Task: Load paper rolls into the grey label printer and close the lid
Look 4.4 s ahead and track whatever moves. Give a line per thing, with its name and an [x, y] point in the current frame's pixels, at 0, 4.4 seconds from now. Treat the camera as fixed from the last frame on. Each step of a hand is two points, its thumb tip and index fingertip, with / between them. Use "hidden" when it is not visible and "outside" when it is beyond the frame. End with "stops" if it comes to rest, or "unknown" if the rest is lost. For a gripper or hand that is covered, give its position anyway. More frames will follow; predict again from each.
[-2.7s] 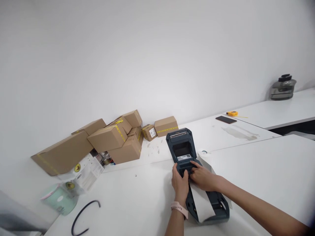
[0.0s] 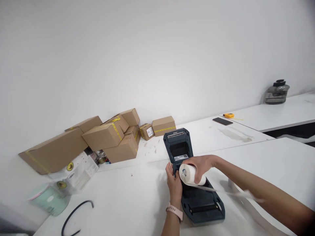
left hand: [177, 171]/[170, 164] [215, 232]/outside
right hand: [199, 184]/[185, 171] [229, 207]/[215, 189]

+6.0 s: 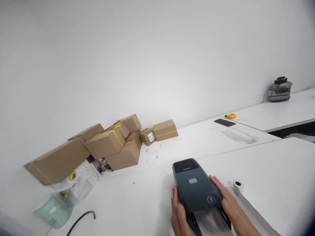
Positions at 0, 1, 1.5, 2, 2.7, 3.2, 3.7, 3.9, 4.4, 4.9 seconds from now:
large white paper roll: hidden [192, 184] [189, 184] [192, 186] [214, 166] [213, 169] stops
small white paper roll: [238, 187] [238, 187] [238, 187] [238, 187] [238, 187] [237, 186] [206, 183] [192, 185] stops
left hand: [175, 199]/[173, 187] [178, 177]/[175, 171] [178, 178]/[172, 168] [177, 178]/[171, 168] [178, 177]/[173, 169] [178, 177]/[175, 170] [179, 177]/[181, 175] [179, 178]/[181, 175] [182, 177]/[184, 175] [192, 201]/[189, 184]
right hand: [218, 193]/[210, 176] [184, 138]/[185, 131] [197, 196]/[180, 178] [205, 197]/[185, 181] [218, 175]/[207, 161] [243, 184]/[231, 176] [212, 190]/[205, 185] [193, 190]/[193, 185] unknown

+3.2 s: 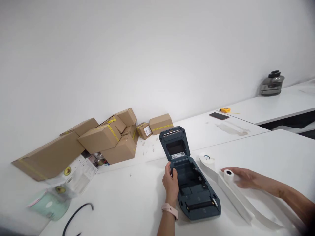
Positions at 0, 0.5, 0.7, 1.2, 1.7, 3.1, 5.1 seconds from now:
small white paper roll: [228, 175] [200, 173] [187, 175] [189, 174] [187, 173] hidden hidden
left hand: [174, 169]/[171, 163] [174, 169]/[177, 167] [174, 170]/[177, 167] [177, 169]/[179, 167] [187, 191]/[184, 175] unknown
right hand: [234, 173]/[223, 166] [205, 180]/[199, 175] [188, 180]/[188, 176] unknown

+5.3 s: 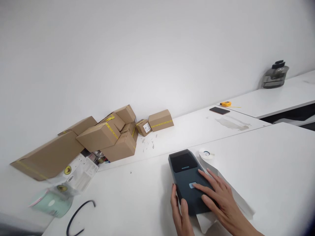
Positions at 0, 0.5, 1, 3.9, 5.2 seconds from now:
large white paper roll: [207, 157] [207, 157] [207, 157] [191, 158] [187, 176]
left hand: [179, 199]/[173, 187] [169, 167]/[167, 162] [178, 168]/[174, 161] [175, 169]/[176, 167] [183, 173]/[176, 166]
right hand: [204, 197]/[195, 185] [190, 148]/[188, 134] [187, 157]/[181, 157] [198, 167]/[188, 157] unknown

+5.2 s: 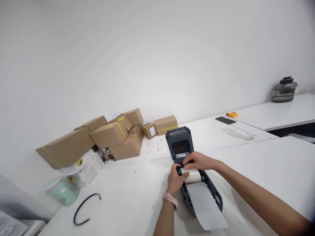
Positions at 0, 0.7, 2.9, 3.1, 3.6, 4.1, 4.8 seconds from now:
left hand: [187, 173]/[181, 167] [176, 172]/[171, 168] [182, 207]/[188, 212] [180, 197]/[175, 189] [180, 193]/[177, 185] [171, 161]/[168, 157] [179, 167]/[175, 162]

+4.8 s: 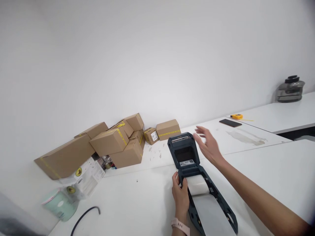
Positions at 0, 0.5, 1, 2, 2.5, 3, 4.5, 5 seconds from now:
grey label printer: [198, 185] [199, 190] [198, 192] [200, 191] [200, 190] [200, 190] [200, 188] [204, 194]
large white paper roll: [197, 186] [194, 186] [200, 185] [223, 170] stops
small white paper roll: [262, 198] [262, 198] [262, 198] [262, 198] [234, 191] [198, 194] [201, 194] hidden
left hand: [184, 178]/[179, 173] [184, 179]/[175, 172] [182, 178]/[174, 175] [183, 177]/[176, 174] [184, 178]/[182, 176] [186, 180]/[186, 177] unknown
right hand: [195, 136]/[195, 131] [200, 198]/[185, 180] [212, 196]/[192, 180] [253, 176]/[239, 166] [237, 201]/[224, 187] [199, 197]/[201, 196] [189, 138]/[185, 133] [209, 176]/[200, 172]

